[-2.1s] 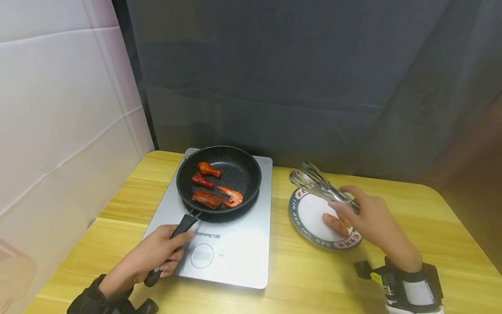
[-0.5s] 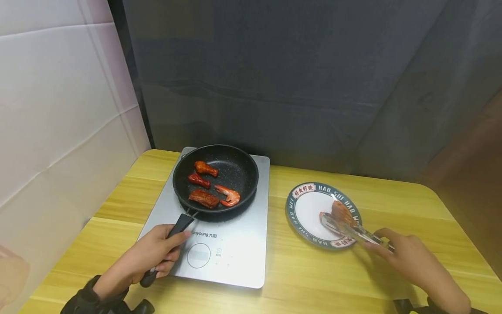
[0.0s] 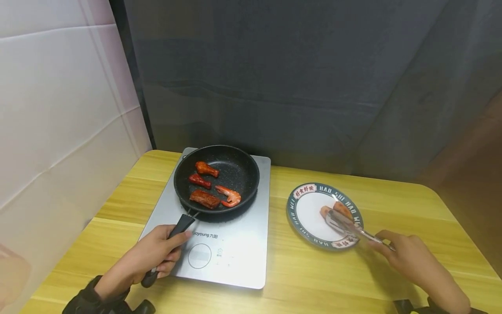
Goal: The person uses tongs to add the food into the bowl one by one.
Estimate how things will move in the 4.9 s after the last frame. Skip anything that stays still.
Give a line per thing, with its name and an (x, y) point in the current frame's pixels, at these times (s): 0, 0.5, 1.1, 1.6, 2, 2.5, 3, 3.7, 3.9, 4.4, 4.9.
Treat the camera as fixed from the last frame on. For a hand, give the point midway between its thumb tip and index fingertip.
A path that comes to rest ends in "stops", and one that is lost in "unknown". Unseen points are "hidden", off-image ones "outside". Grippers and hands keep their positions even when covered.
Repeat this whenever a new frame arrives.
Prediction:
metal tongs: (357, 230) (352, 227) (331, 216) (306, 194) (277, 182) (255, 177) (250, 177) (248, 175) (248, 175) (254, 164) (317, 172)
golden chicken wing: (333, 217) (328, 215) (307, 205) (279, 185) (253, 178) (236, 176) (233, 181) stops
right hand: (376, 243) (373, 241) (353, 231) (329, 209) (299, 193) (277, 186) (271, 185) (271, 185) (270, 184) (279, 175) (337, 183)

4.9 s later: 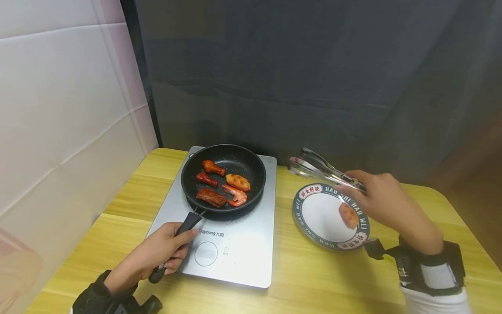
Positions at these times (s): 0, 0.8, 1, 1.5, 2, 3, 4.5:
metal tongs: (325, 173) (370, 217) (369, 218) (371, 219) (366, 223) (352, 214) hidden
golden chicken wing: (348, 215) (348, 215) (348, 215) (348, 215) (346, 214) (332, 202) hidden
right hand: (347, 184) (392, 230) (393, 232) (392, 232) (387, 236) (373, 230) unknown

